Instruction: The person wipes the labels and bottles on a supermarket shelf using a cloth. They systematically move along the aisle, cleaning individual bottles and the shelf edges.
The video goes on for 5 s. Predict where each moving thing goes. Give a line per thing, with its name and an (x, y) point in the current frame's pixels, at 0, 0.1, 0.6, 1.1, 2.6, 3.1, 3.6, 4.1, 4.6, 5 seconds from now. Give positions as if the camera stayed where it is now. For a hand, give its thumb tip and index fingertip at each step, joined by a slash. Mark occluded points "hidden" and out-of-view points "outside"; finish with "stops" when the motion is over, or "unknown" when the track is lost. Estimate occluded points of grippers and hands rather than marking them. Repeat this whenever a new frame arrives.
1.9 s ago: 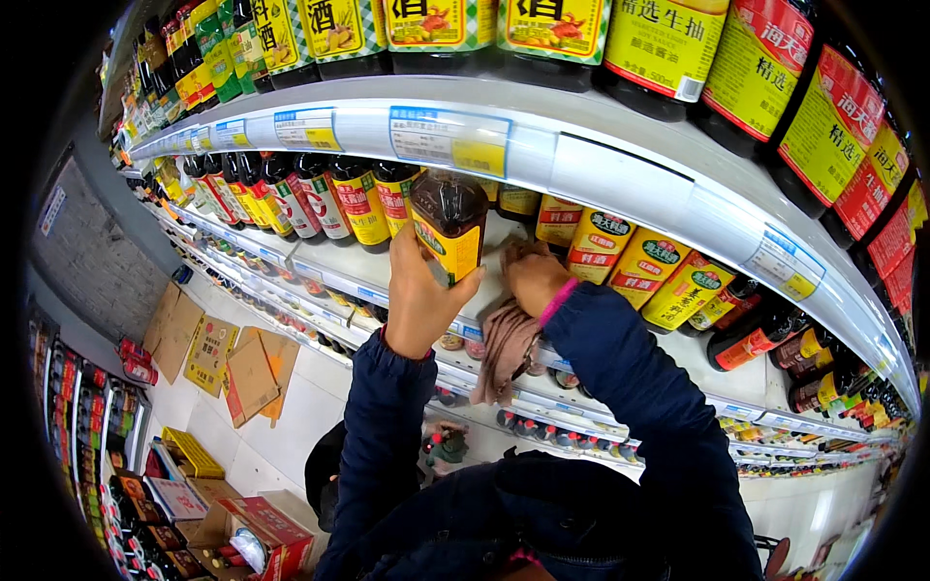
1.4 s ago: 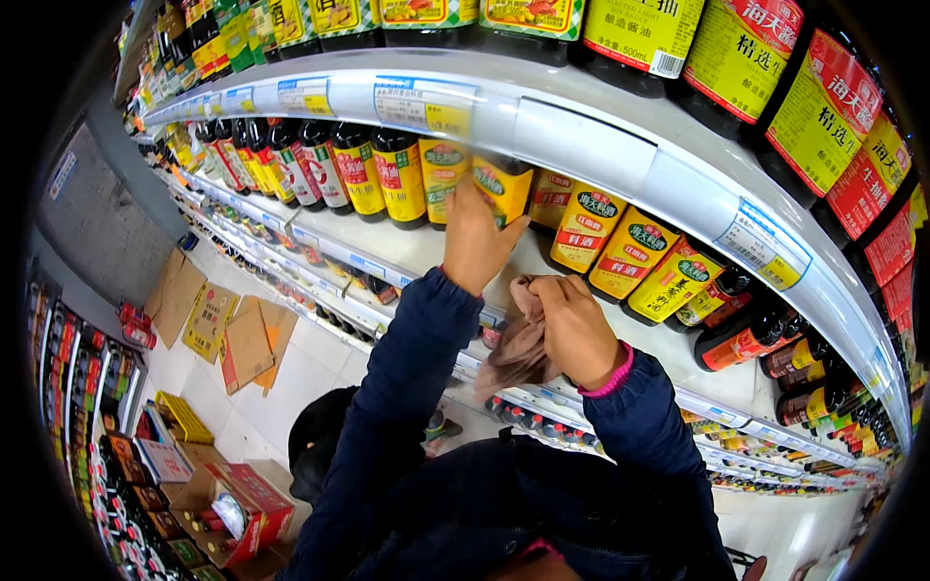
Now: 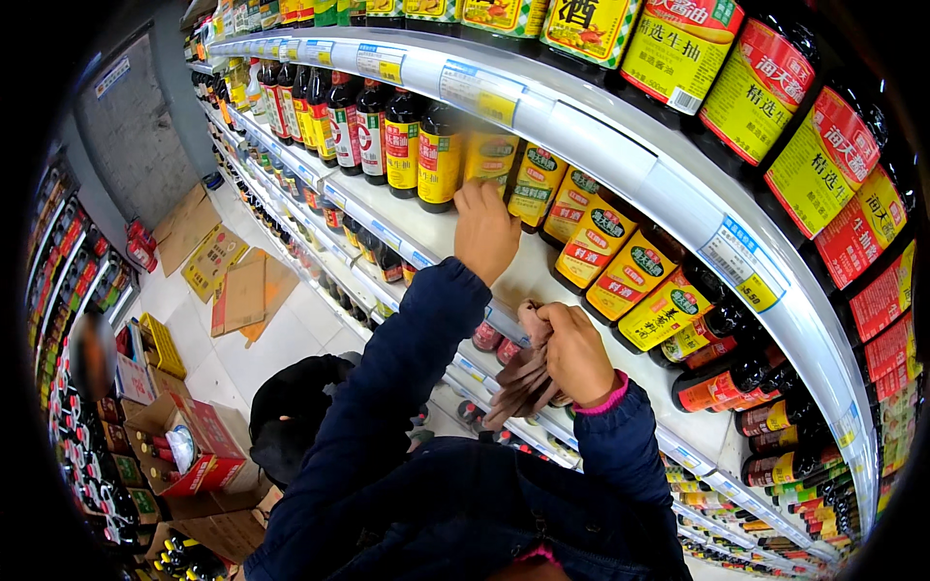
pinkish-brown cloth: (523, 372) (525, 372) (518, 365) (512, 363) (447, 279) (449, 293) (446, 296) (477, 331) (474, 321) (474, 311)
yellow-labelled cooking wine bottle: (490, 164) (490, 164) (496, 160) (498, 160) (423, 169) (433, 175) (466, 180) (496, 181) (498, 172) (504, 166)
left hand: (515, 219)/(497, 186) (508, 218)/(479, 176) (504, 197)/(475, 163) (505, 189)/(476, 170) (428, 231)/(412, 187) (438, 228)/(423, 188) (468, 224)/(452, 184) (500, 209)/(484, 169) (488, 217)/(465, 173) (502, 205)/(475, 163)
right hand: (556, 335)/(542, 316) (553, 332)/(540, 313) (547, 329)/(538, 312) (546, 324)/(530, 305) (456, 180)/(452, 162) (467, 220)/(471, 207) (486, 273)/(493, 264) (498, 283)/(507, 267) (500, 250)/(518, 211) (497, 229)/(515, 200)

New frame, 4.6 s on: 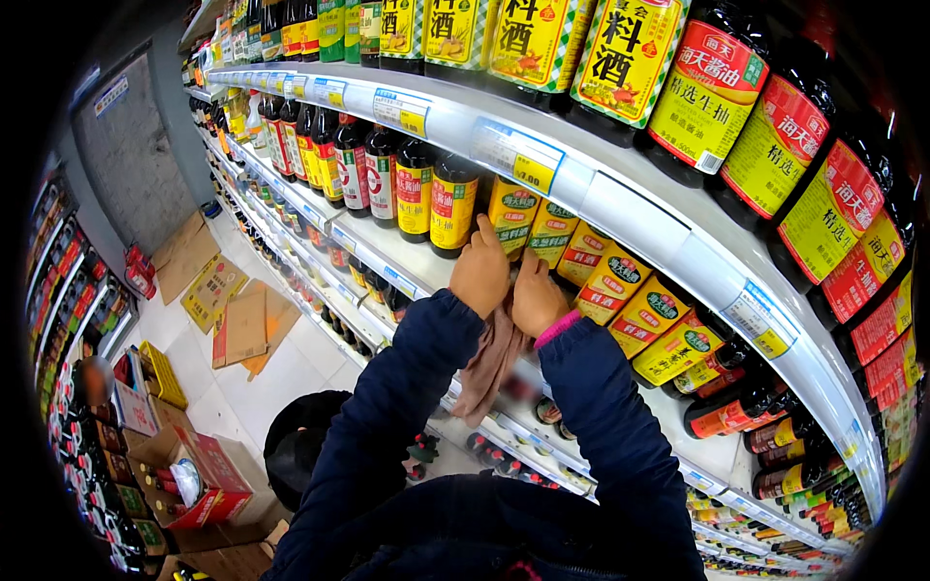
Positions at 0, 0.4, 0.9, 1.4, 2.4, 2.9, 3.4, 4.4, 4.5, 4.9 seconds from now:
pinkish-brown cloth: (490, 363) (489, 352) (490, 353) (483, 362) (521, 491) outside outside outside outside (309, 560)
left hand: (501, 260)/(477, 215) (512, 245)/(484, 203) (509, 251)/(493, 208) (459, 242)/(430, 210) (520, 550)/(517, 521) outside/(483, 569) outside outside outside (294, 563)/(295, 553)
right hand: (513, 292)/(530, 253) (509, 270)/(526, 241) (520, 267)/(531, 249) (522, 326)/(511, 310) (538, 499)/(529, 473) (496, 578)/(480, 552) outside outside/(308, 572) (326, 580)/(315, 565) (320, 567)/(323, 552)

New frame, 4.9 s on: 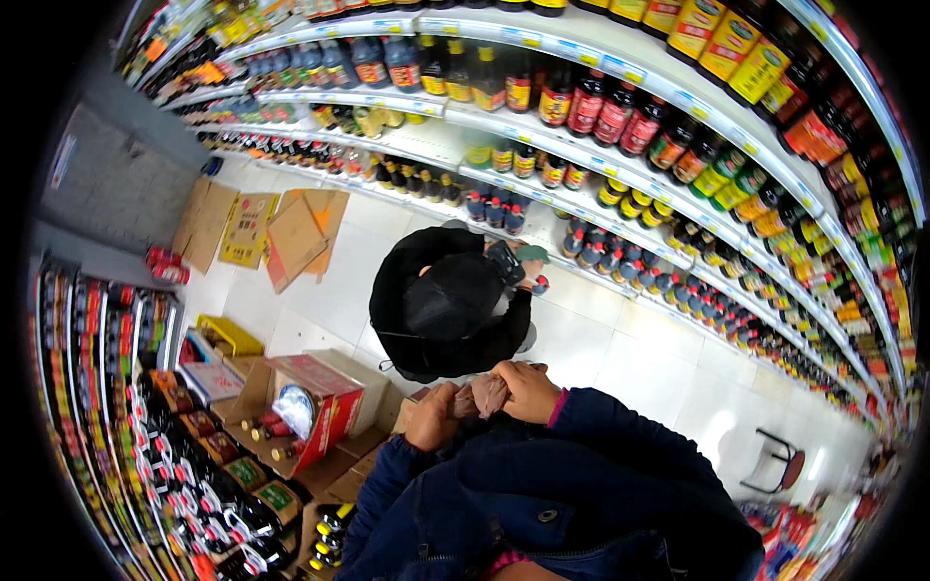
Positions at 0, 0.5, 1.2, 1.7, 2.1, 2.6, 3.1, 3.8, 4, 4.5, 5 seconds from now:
pinkish-brown cloth: (481, 397) (495, 408) (531, 433) (536, 435) (537, 434) (539, 432) (521, 431) (527, 430) (525, 429) (498, 419) (424, 398)
left hand: (463, 412)/(461, 397) (480, 411)/(482, 397) (511, 441)/(510, 429) (518, 444)/(516, 430) (522, 444)/(517, 433) (522, 444)/(515, 427) (509, 440)/(498, 430) (502, 441)/(505, 418) (506, 442)/(500, 426) (481, 429)/(466, 420) (408, 405)/(402, 390)
right hand: (497, 397)/(496, 376) (506, 415)/(513, 393) (539, 435)/(538, 416) (547, 439)/(546, 418) (551, 436)/(548, 417) (549, 435)/(547, 418) (541, 430)/(533, 416) (543, 431)/(515, 407) (539, 429)/(515, 412) (512, 414)/(503, 401) (439, 403)/(423, 380)

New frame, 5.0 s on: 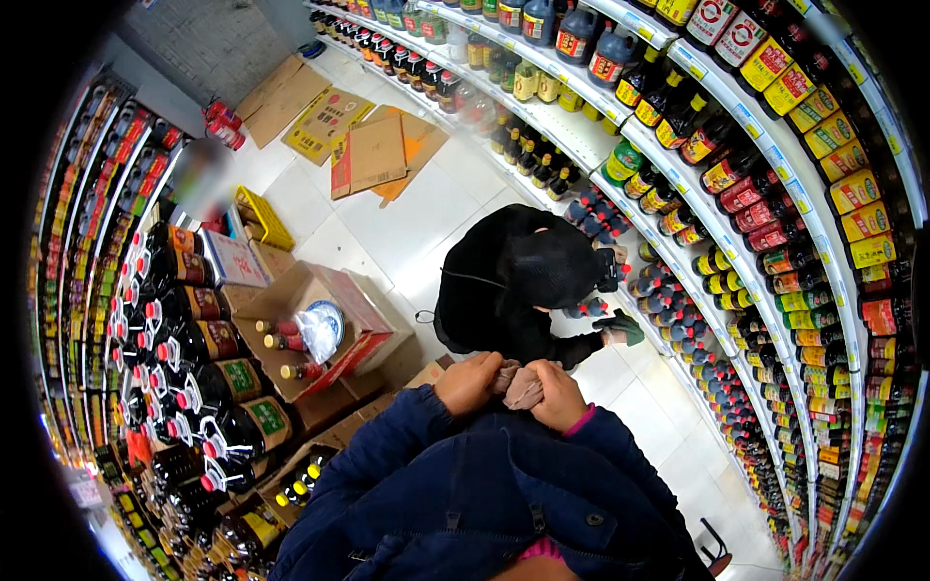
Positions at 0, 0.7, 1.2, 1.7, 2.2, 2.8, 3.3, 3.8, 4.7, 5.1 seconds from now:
pinkish-brown cloth: (519, 385) (502, 411) (522, 423) (540, 424) (538, 434) (529, 439) (497, 386) (372, 232) (374, 199) (422, 159)
left hand: (498, 385)/(499, 369) (479, 417)/(474, 404) (493, 432)/(490, 418) (519, 438)/(508, 425) (519, 454)/(504, 443) (508, 464)/(492, 449) (453, 384)/(453, 363) (347, 213)/(352, 209) (365, 197)/(376, 187) (402, 157)/(412, 156)
right hand: (530, 394)/(528, 367) (516, 417)/(510, 397) (534, 426)/(532, 408) (553, 425)/(552, 408) (550, 433)/(546, 416) (543, 439)/(537, 424) (507, 405)/(523, 378) (387, 261)/(394, 236) (381, 203)/(400, 198) (425, 149)/(448, 149)

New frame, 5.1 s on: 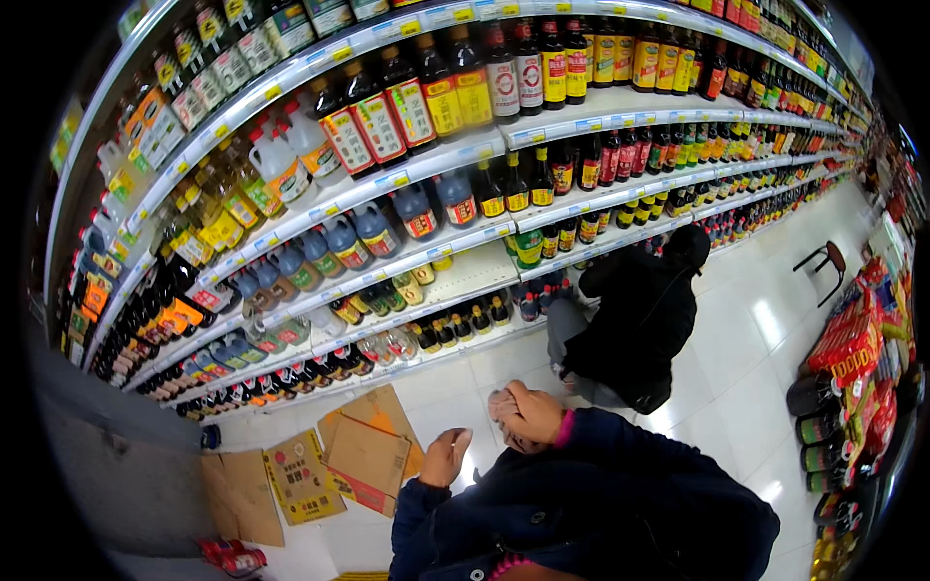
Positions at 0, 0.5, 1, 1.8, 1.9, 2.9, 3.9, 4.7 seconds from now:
pinkish-brown cloth: (509, 418) (428, 332) (506, 284) (552, 274) (558, 277) (579, 279) (594, 240) (592, 254)
left hand: (471, 439)/(464, 429) (427, 322)/(435, 320) (503, 293)/(517, 288) (556, 285)/(567, 281) (563, 292)/(575, 281) (581, 281)/(591, 277) (594, 261)/(602, 240) (588, 267)/(608, 248)
right hand: (504, 412)/(507, 392) (466, 382)/(470, 356) (520, 294)/(511, 295) (576, 284)/(591, 280) (574, 287)/(586, 276) (601, 303)/(599, 303) (593, 252)/(591, 247) (606, 270)/(604, 252)

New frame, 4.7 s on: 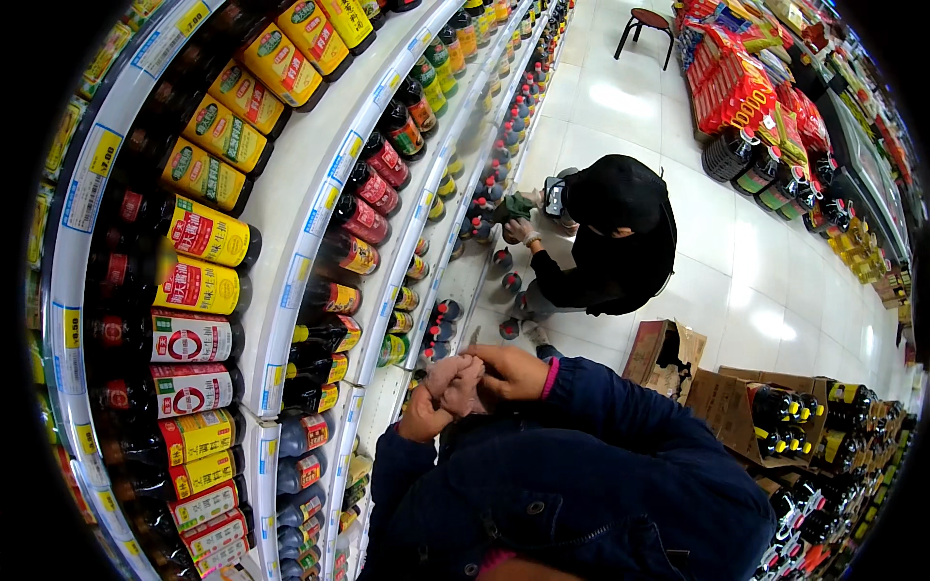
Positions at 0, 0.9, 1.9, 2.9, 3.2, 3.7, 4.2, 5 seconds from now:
pinkish-brown cloth: (456, 383) (434, 334) (398, 189) (417, 132) (434, 100) (424, 46) (492, 72) (388, 68)
left hand: (468, 406)/(465, 360) (456, 367)/(429, 340) (387, 363)/(362, 343) (396, 356)/(380, 342) (405, 339)/(388, 322) (438, 276)/(420, 251) (497, 275)/(494, 275) (316, 152)/(322, 131)
right hand: (485, 381)/(464, 358) (449, 315)/(434, 297) (303, 150)/(292, 146) (390, 50)/(392, 52) (396, 47)/(403, 47) (415, 4)/(409, 9) outside (435, 0)/outside

